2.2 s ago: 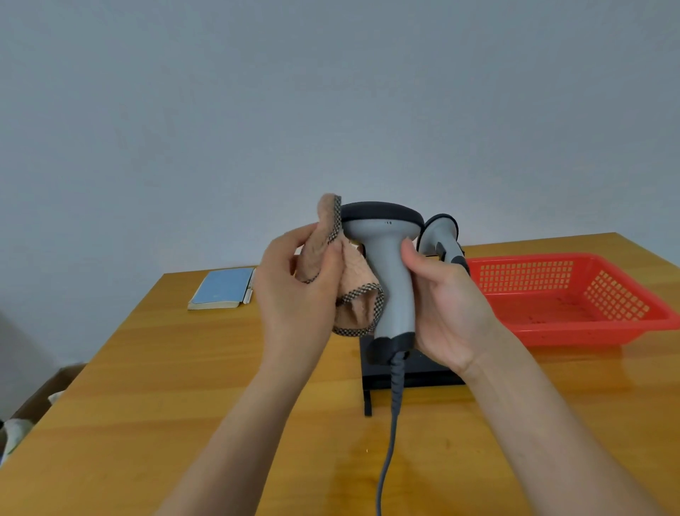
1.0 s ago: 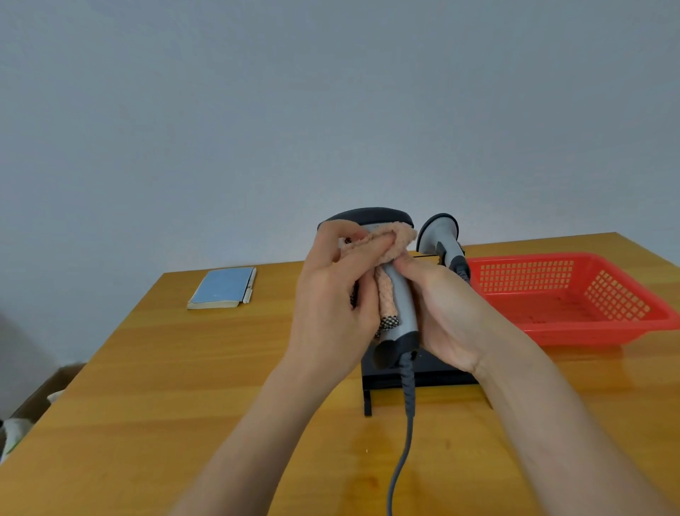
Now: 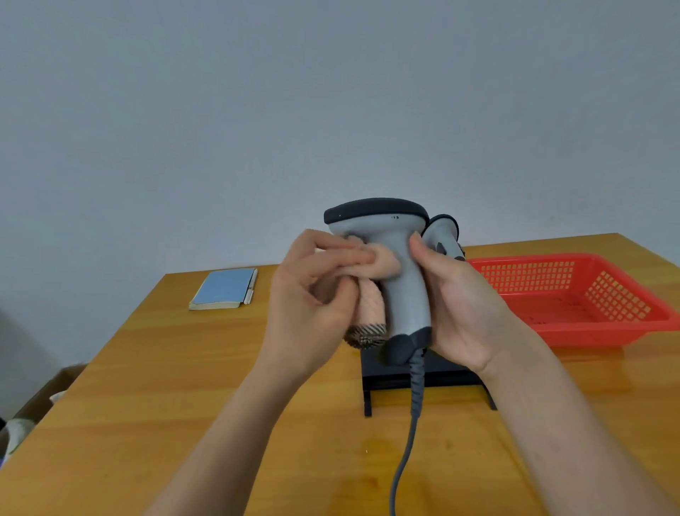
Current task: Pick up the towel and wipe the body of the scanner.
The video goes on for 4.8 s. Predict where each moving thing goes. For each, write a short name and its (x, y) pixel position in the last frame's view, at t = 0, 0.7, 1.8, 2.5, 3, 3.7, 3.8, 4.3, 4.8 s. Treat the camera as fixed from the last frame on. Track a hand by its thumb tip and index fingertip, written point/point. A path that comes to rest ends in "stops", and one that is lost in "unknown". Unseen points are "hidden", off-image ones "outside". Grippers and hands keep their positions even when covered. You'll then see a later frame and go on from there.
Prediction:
peach towel with checkered trim: (363, 283) (376, 283) (387, 277) (389, 281) (372, 272) (378, 276) (378, 275) (373, 282) (391, 299)
left hand: (347, 270)/(375, 254) (364, 274)/(373, 265) (383, 276)/(397, 259) (387, 282)/(394, 258) (359, 258)/(366, 239) (359, 266)/(369, 244) (361, 268)/(373, 246) (349, 275)/(367, 252) (377, 299)/(393, 288)
right hand: (408, 237)/(362, 246) (416, 233)/(374, 238) (410, 233)/(364, 245) (414, 229)/(361, 241) (417, 239)/(373, 250) (417, 243)/(373, 252) (416, 244)/(373, 257) (423, 239)/(383, 256) (421, 228)/(371, 251)

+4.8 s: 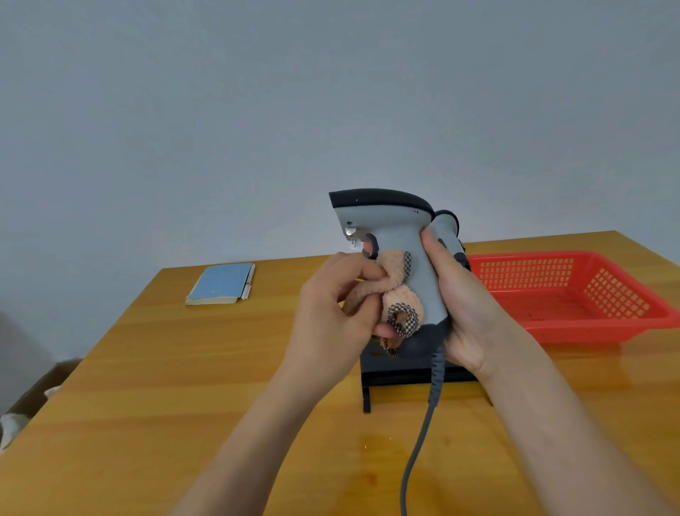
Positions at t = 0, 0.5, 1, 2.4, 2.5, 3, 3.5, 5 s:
gray and black corded barcode scanner: (416, 260) (394, 266) (381, 272) (377, 278) (376, 270) (366, 266) (344, 266) (336, 268)
peach towel with checkered trim: (393, 295) (369, 277) (364, 279) (357, 297) (357, 296) (356, 298) (342, 308) (399, 279)
left hand: (378, 294)/(396, 284) (358, 265)/(373, 247) (349, 266)/(364, 245) (335, 281)/(364, 261) (352, 269)/(371, 265) (343, 262)/(366, 276) (338, 243)/(350, 262) (322, 241)/(344, 252)
right hand: (423, 223)/(373, 245) (388, 253)/(358, 263) (377, 259)/(347, 256) (352, 284)/(367, 231) (353, 277)/(368, 225) (346, 279)/(355, 264) (332, 301)/(333, 284) (406, 254)/(394, 214)

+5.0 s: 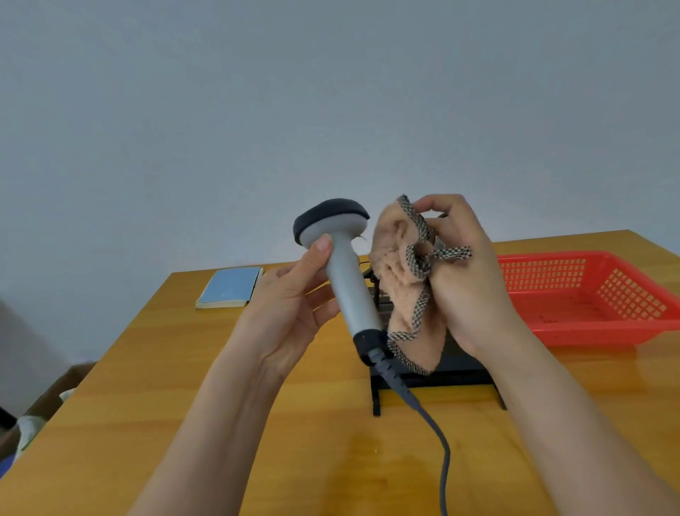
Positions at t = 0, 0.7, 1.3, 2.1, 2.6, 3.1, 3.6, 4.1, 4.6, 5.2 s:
gray and black corded barcode scanner: (344, 271) (340, 264) (346, 263) (342, 266) (345, 261) (346, 258) (341, 258) (339, 273) (352, 263) (355, 265)
peach towel with checkered trim: (408, 282) (400, 295) (390, 278) (384, 287) (390, 284) (402, 287) (386, 297) (382, 296) (393, 284) (405, 285)
left hand: (331, 245)/(353, 255) (331, 237)/(351, 243) (340, 253)/(354, 249) (334, 247)/(359, 246) (336, 243)/(366, 238) (335, 242)/(360, 239) (326, 244)/(351, 239) (330, 234)/(364, 240) (338, 249)/(360, 239) (346, 246)/(361, 234)
right hand: (414, 256)/(403, 217) (384, 273)/(362, 257) (376, 250)/(373, 216) (369, 267)/(350, 243) (376, 254)/(355, 232) (388, 255)/(368, 234) (384, 287)/(352, 292) (364, 275)/(340, 253) (382, 255)/(361, 225) (396, 253)/(378, 223)

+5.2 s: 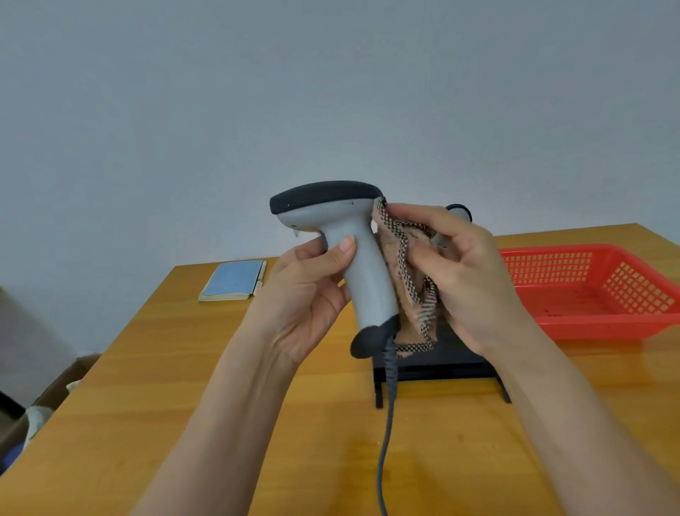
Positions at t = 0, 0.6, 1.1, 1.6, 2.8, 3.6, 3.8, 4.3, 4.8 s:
gray and black corded barcode scanner: (359, 256) (347, 259) (347, 259) (357, 250) (359, 241) (348, 235) (345, 241) (336, 245) (330, 245)
peach towel with checkered trim: (409, 277) (410, 306) (398, 300) (403, 278) (392, 272) (404, 288) (400, 290) (394, 286) (397, 296)
left hand: (350, 237)/(365, 225) (348, 237)/(362, 224) (356, 283)/(376, 236) (367, 264)/(368, 224) (349, 279)/(367, 202) (362, 254)/(362, 209) (360, 237)/(363, 212) (345, 235)/(353, 212) (325, 224)/(343, 213)
right hand: (401, 244)/(382, 213) (395, 280)/(370, 267) (385, 273)/(358, 268) (390, 248)/(363, 231) (380, 253)/(343, 237) (397, 264)/(368, 271) (381, 265)/(352, 260) (374, 251)/(355, 239) (375, 252)/(365, 220)

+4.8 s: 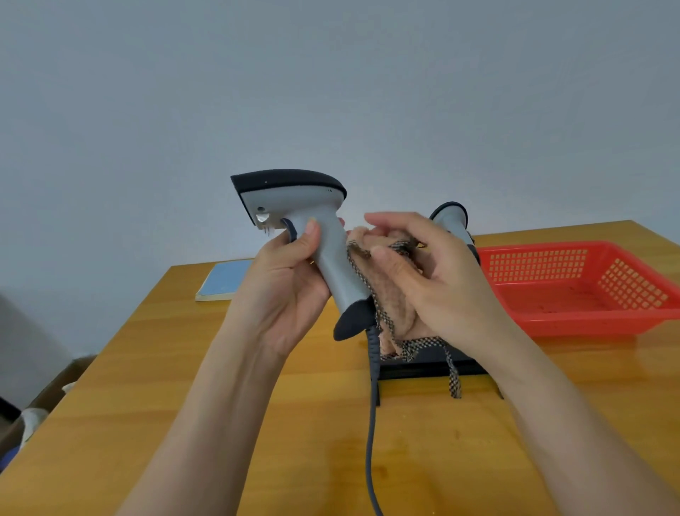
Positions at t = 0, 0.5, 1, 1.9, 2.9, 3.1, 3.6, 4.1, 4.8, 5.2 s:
gray and black corded barcode scanner: (325, 243) (332, 246) (336, 253) (307, 251) (298, 244) (295, 246) (287, 254) (277, 255) stops
peach towel with checkered trim: (392, 294) (392, 307) (398, 315) (357, 298) (368, 341) (368, 343) (369, 339) (405, 338) (368, 340) (385, 305)
left hand: (320, 222)/(338, 211) (327, 226)/(342, 218) (351, 225)/(363, 221) (304, 201)/(337, 213) (279, 188)/(324, 185) (309, 206)/(338, 196) (292, 204)/(337, 209) (276, 200)/(323, 207) (272, 205)/(305, 217) (272, 208)/(307, 213)
right hand: (369, 249)/(359, 218) (362, 255)/(359, 252) (359, 249)/(342, 240) (353, 290)/(318, 276) (339, 282)/(330, 270) (343, 287)/(333, 276) (358, 303)/(337, 295) (383, 295)/(369, 303) (339, 300)/(332, 290) (366, 272)/(355, 248)

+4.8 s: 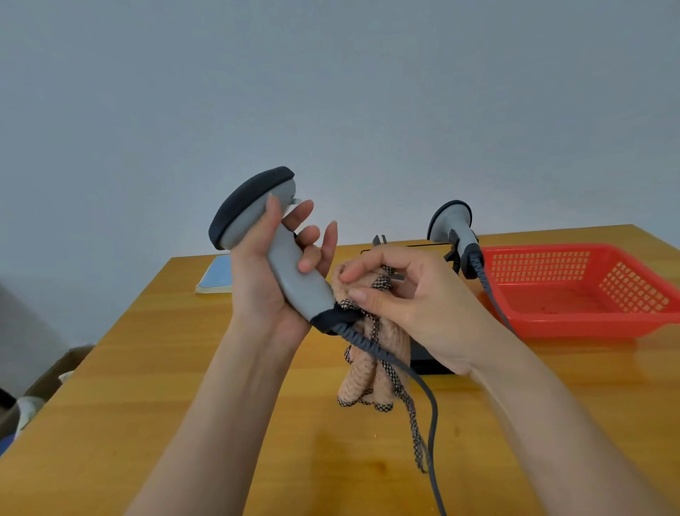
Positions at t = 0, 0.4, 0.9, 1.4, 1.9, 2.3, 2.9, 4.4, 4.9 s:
gray and black corded barcode scanner: (282, 250) (281, 247) (291, 243) (287, 237) (306, 239) (305, 242) (326, 237) (316, 249) (315, 246)
peach towel with checkered trim: (374, 335) (392, 301) (365, 305) (384, 325) (393, 333) (404, 317) (399, 348) (390, 309) (391, 320)
left hand: (280, 197)/(313, 210) (280, 199)/(315, 207) (289, 198)/(319, 206) (288, 197)/(327, 195) (303, 189)/(341, 201) (297, 179)/(329, 204) (362, 237)/(348, 225) (336, 232)/(339, 227) (348, 233)/(326, 220)
right hand: (345, 294)/(340, 284) (374, 267)/(363, 243) (339, 299)/(349, 286) (372, 263)/(348, 266) (361, 293)/(352, 293) (368, 263)/(344, 280) (362, 274)/(351, 296) (354, 315)/(344, 289) (351, 308)/(337, 295)

